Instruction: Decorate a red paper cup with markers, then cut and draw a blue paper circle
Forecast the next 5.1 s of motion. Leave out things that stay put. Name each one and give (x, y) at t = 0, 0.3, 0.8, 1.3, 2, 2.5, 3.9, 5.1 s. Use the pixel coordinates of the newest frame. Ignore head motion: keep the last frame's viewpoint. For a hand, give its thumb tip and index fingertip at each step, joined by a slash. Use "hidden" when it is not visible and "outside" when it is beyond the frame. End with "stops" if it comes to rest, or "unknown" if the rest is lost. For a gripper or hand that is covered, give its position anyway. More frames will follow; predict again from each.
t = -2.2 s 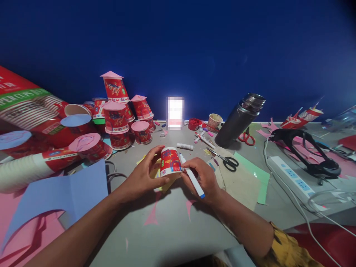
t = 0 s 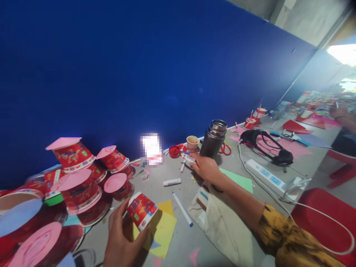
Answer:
red paper cup: (142, 211) (143, 211) (142, 211) (143, 212) (143, 212) (143, 212) (147, 215) (148, 220)
white marker with red tip: (189, 159) (191, 147) (183, 145) (180, 144) (179, 145) (180, 145) (187, 208) (176, 231)
left hand: (147, 218)/(131, 200) (148, 218)/(130, 200) (146, 216)/(131, 201) (149, 216)/(131, 201) (148, 216)/(131, 202) (148, 217)/(131, 202) (153, 229)/(140, 201) (155, 232)/(144, 202)
right hand: (191, 163)/(190, 159) (187, 148)/(186, 148) (181, 145)/(179, 146) (178, 144)/(177, 145) (178, 145)/(177, 146) (177, 145)/(177, 147) (182, 206)/(183, 207) (171, 229)/(171, 235)

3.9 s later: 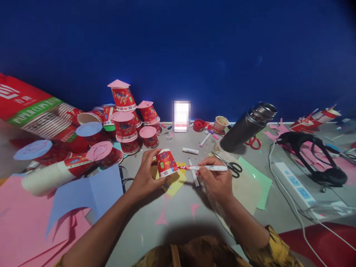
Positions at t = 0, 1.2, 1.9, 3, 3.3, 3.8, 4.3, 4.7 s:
white marker with red tip: (205, 168) (193, 179) stops
left hand: (169, 174)/(163, 151) (169, 176)/(166, 152) (170, 177)/(167, 153) stops
right hand: (198, 166)/(198, 167) (185, 178)/(184, 182) stops

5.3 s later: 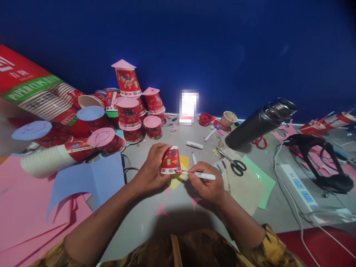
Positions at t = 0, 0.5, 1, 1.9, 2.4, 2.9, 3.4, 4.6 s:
white marker with red tip: (196, 174) (196, 175) (197, 175) (200, 175) (202, 174) (199, 167) (191, 178) (202, 173)
right hand: (190, 173)/(189, 176) (191, 172)/(190, 177) (191, 172)/(190, 177) (194, 173)/(192, 178) (195, 171)/(194, 176) (192, 168)/(191, 165) (185, 176)/(181, 174) (196, 170)/(194, 174)

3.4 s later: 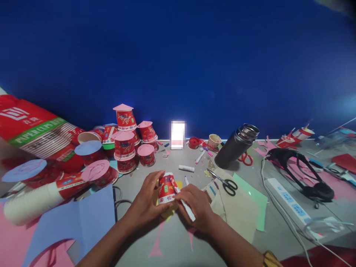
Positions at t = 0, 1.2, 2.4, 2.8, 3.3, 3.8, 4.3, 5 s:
white marker with red tip: (185, 203) (194, 196) (192, 198) stops
left hand: (169, 199)/(166, 172) (167, 194)/(162, 171) (166, 195)/(164, 172) (162, 198)/(165, 172) stops
right hand: (179, 202)/(174, 200) (188, 195)/(187, 198) (186, 195)/(185, 199) stops

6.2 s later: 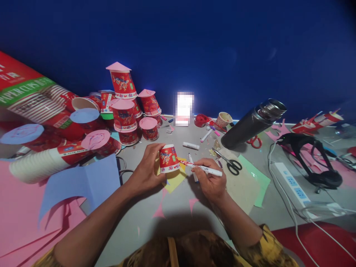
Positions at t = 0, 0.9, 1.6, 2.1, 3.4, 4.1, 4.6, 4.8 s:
white marker with red tip: (201, 168) (189, 182) (188, 183) (190, 182) (191, 181) (189, 182) (190, 181) (193, 180)
right hand: (196, 167)/(194, 167) (182, 180)/(179, 183) (181, 180)/(178, 182) (183, 179)/(181, 182) (183, 178)/(181, 181) (182, 179)/(180, 182) (183, 179)/(181, 182) (186, 177)/(183, 180)

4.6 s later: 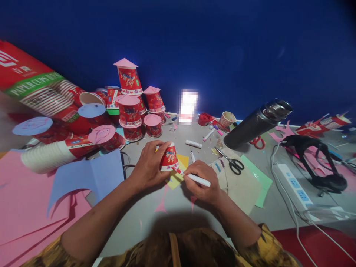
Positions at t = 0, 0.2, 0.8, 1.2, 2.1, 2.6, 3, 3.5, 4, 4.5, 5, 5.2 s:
red paper cup: (169, 158) (169, 158) (172, 157) (171, 158) (171, 158) (172, 159) (172, 159) (172, 159) (172, 160) (174, 160) (175, 160) (177, 159)
white marker with red tip: (193, 177) (196, 176) (195, 174) (201, 179) (195, 179) (196, 179) (195, 180) (195, 178) (197, 178) (193, 176) (192, 177) (197, 174)
left hand: (171, 167)/(171, 143) (172, 167)/(171, 143) (172, 167)/(173, 143) (172, 167)/(172, 144) (170, 167)/(174, 144) (169, 168)/(174, 144) (171, 168)/(175, 145) (172, 169)/(175, 145) (174, 169)/(175, 145) (173, 170)/(175, 145) (174, 170)/(175, 145) (175, 174)/(173, 143)
right hand: (186, 175)/(184, 178) (189, 173)/(186, 176) (186, 172)/(184, 167) (195, 176)/(191, 176) (189, 177)/(186, 180) (188, 177)/(186, 181) (188, 177)/(186, 181) (188, 177)/(186, 181) (189, 175)/(188, 179) (185, 173)/(183, 170) (185, 173)/(182, 171) (190, 171)/(188, 170)

